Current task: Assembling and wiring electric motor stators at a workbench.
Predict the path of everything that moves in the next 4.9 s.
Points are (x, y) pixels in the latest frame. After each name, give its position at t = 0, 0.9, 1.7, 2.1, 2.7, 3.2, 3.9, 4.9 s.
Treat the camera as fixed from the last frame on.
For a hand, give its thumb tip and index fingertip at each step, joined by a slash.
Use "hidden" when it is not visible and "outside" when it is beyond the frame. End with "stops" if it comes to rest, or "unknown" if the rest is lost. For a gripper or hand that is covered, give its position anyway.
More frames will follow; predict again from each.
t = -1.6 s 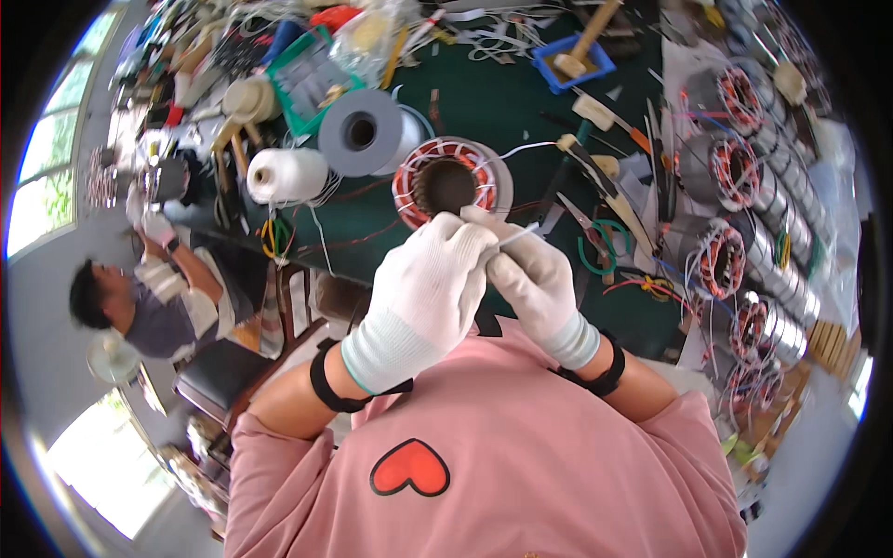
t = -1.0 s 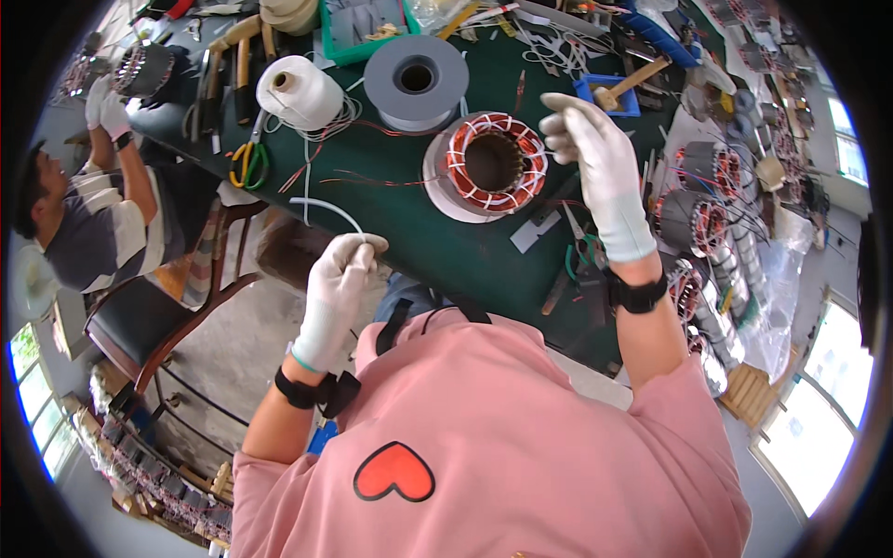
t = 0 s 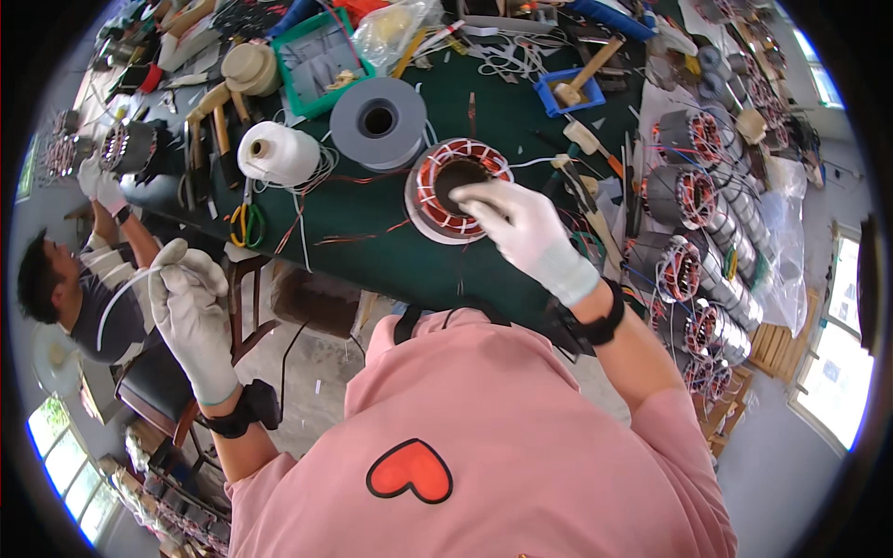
white insulating sleeve: (119, 292) (302, 103) (261, 120) (223, 152) (227, 148) (309, 125) (339, 146) (399, 136)
left hand: (172, 263)/(185, 238) (368, 130)/(397, 128) (301, 115)/(313, 98) (297, 113)/(302, 99) (300, 114)/(303, 99) (366, 147)/(372, 138) (395, 154)/(393, 151) (332, 38)/(335, 38)
right hand: (476, 207)/(463, 195) (454, 81)/(437, 46) (379, 177)/(369, 145) (374, 174)/(364, 141) (373, 181)/(363, 156) (383, 162)/(379, 159) (414, 166)/(415, 164) (414, 162)/(413, 157)

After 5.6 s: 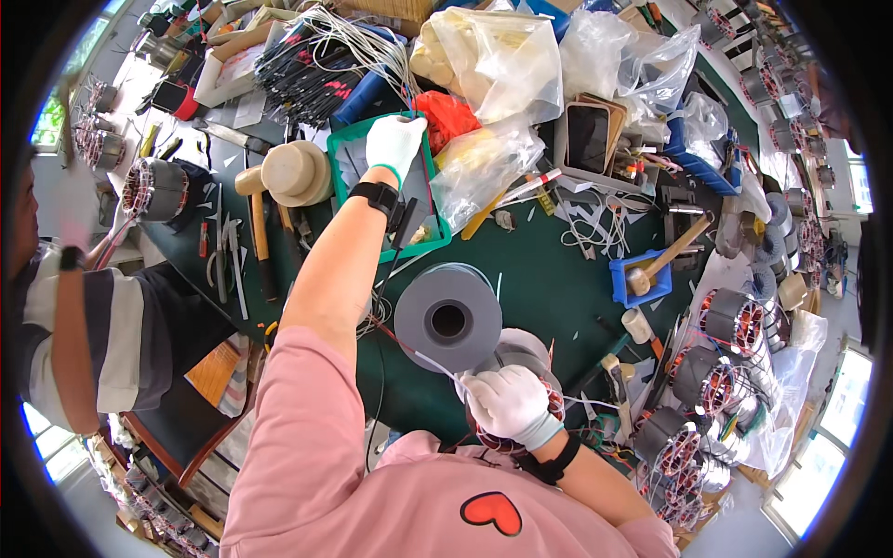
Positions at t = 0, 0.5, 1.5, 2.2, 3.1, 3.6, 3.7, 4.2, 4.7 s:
white insulating sleeve: (446, 371) (450, 378) (460, 394) stops
red lead wire: (382, 121) (286, 72) (487, 549) outside (509, 553) (547, 536) (559, 527) (556, 537) (551, 542)
blue lead wire: hidden (279, 69) outside outside outside (541, 557) (554, 548) outside outside
black lead wire: hidden hidden outside outside outside (586, 548) (567, 547) outside outside
left hand: (424, 119)/(415, 126) (183, 31)/(217, 12) outside outside outside/(513, 555) outside/(532, 535) outside/(527, 547) outside outside
right hand: (472, 392)/(468, 382) (470, 396)/(467, 373) (611, 539)/(584, 512) outside outside (567, 557)/(546, 543) (585, 548)/(567, 532) (589, 555)/(578, 537) outside/(571, 547)

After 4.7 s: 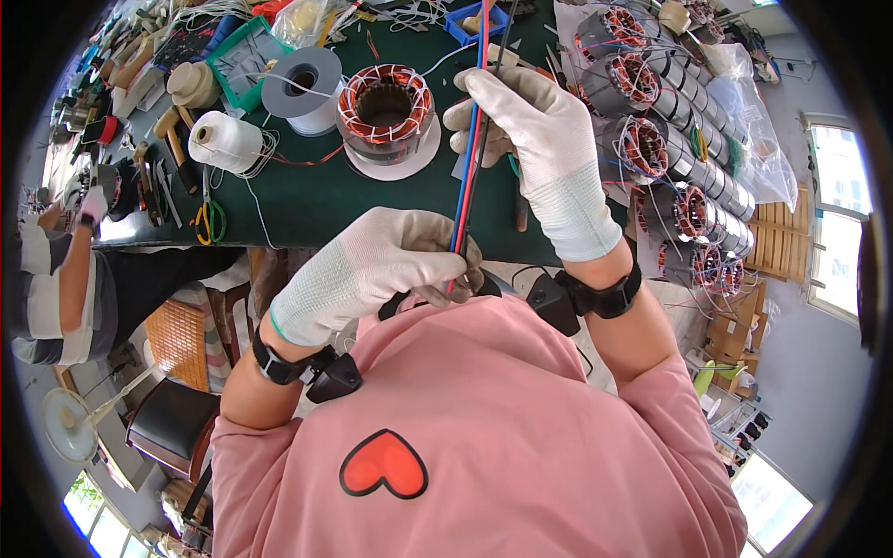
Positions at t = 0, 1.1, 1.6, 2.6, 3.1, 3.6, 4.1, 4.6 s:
red lead wire: (474, 153) (450, 129) (477, 200) (379, 151) (377, 160) (376, 168) (387, 173) (395, 170)
blue lead wire: (469, 153) (443, 122) (512, 181) (407, 140) (382, 154) (384, 147) (401, 152) (408, 156)
black lead wire: (481, 153) (453, 124) (438, 131) (420, 139) (390, 147) (401, 147) (420, 147) (425, 159)
left hand: (457, 264)/(463, 264) (409, 102)/(428, 98) (456, 208)/(458, 201) (368, 176)/(369, 167) (360, 181)/(360, 171) (359, 167)/(365, 166) (382, 177)/(369, 153) (389, 174)/(383, 171)
right hand: (476, 76)/(463, 88) (473, 131)/(447, 160) (500, 190)/(489, 194) (402, 144)/(398, 143) (379, 159)/(378, 153) (382, 159)/(381, 153) (399, 162)/(386, 155) (402, 165)/(392, 157)

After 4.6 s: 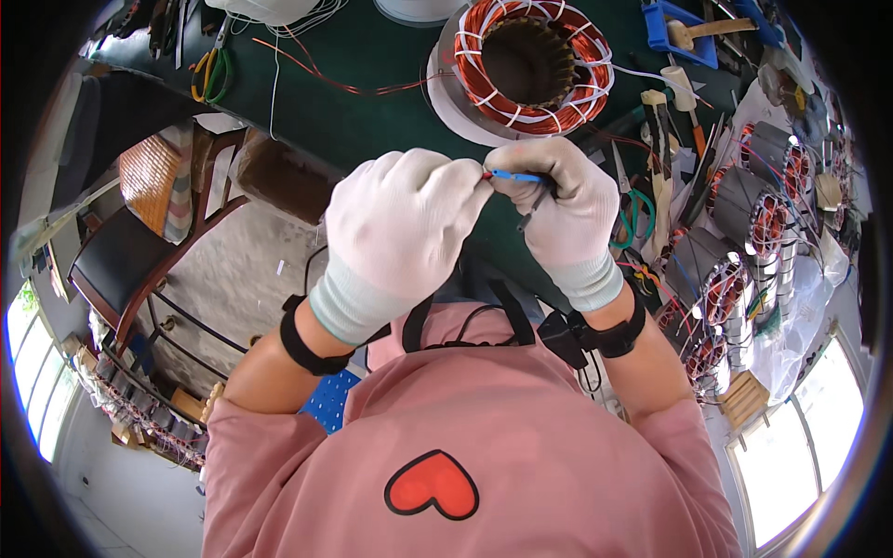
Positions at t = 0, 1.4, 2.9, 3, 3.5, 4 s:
red lead wire: (487, 176) (496, 176) (557, 184) stops
blue lead wire: (519, 176) (530, 193) (750, 64) (741, 58) (736, 72) (741, 75)
black lead wire: (539, 199) (542, 211) (661, 61) (656, 59) (638, 76) (639, 76)
left hand: (478, 195)/(472, 179) (467, 160)/(478, 189) (629, 36)/(630, 28) (618, 34)/(620, 24) (601, 40)/(607, 34) (587, 44)/(620, 31)
right hand: (501, 177)/(497, 163) (509, 172)/(504, 158) (639, 50)/(624, 54) (631, 50)/(617, 54) (628, 71)/(629, 65) (624, 77)/(634, 69)

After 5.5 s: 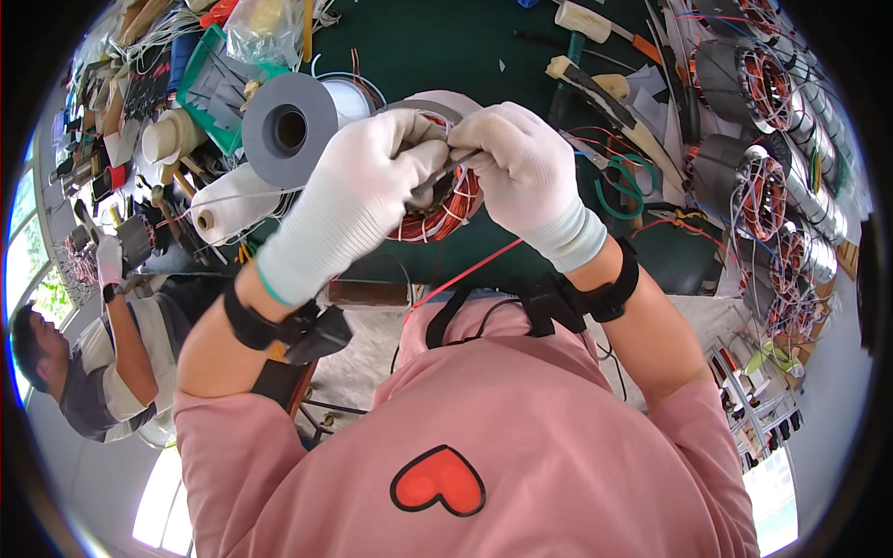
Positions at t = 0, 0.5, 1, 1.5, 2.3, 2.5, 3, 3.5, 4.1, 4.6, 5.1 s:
black lead wire: (453, 167) (487, 121) (497, 119) (487, 154) (243, 321) (239, 321) (260, 341) (281, 291) (281, 312) (263, 307) (270, 325)
left hand: (444, 143)/(440, 158) (423, 153)/(439, 123) (464, 177)/(448, 136) (147, 239)/(160, 217) (210, 333)/(197, 312) (220, 335)/(207, 314) (207, 360)/(220, 310) (252, 340)/(213, 348) (280, 297)/(223, 299) (267, 310)/(212, 302) (238, 326)/(243, 308)
right hand: (465, 150)/(465, 138) (461, 139)/(463, 128) (519, 128)/(502, 104) (520, 143)/(483, 108) (241, 344)/(235, 323) (257, 329)/(244, 316) (258, 349)/(252, 347) (276, 304)/(275, 300) (280, 327)/(284, 318) (273, 313)/(274, 309) (286, 328)/(280, 317)

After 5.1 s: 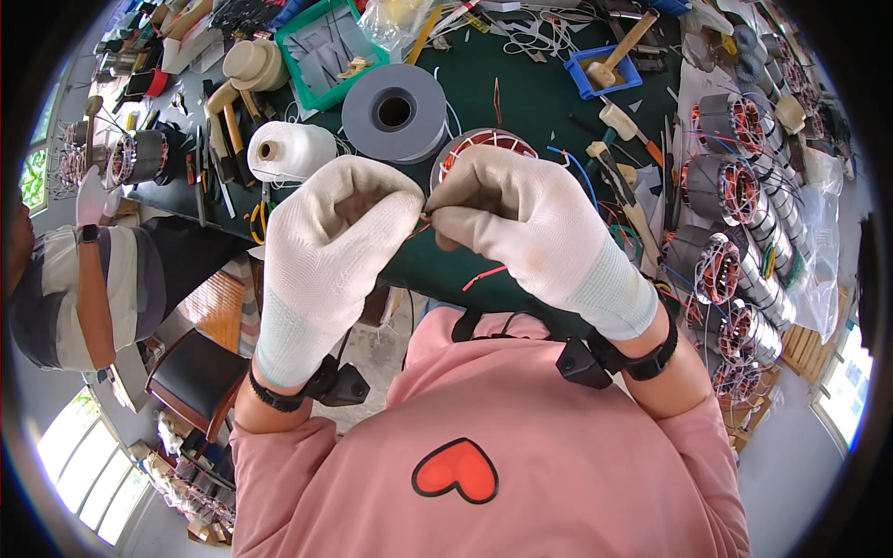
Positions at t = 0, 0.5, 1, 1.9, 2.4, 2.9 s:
black lead wire: (433, 215) (434, 229) (437, 258) (440, 279) (440, 278) (453, 270)
left hand: (403, 202)/(410, 193) (394, 208)/(400, 206) (401, 255)/(399, 225) (417, 286)/(430, 304) (440, 315)/(438, 292) (440, 269)/(446, 290)
right hand: (447, 222)/(441, 214) (444, 236)/(449, 228) (449, 257)/(448, 250) (469, 276)/(449, 263) (467, 275)/(448, 264) (460, 270)/(457, 255)

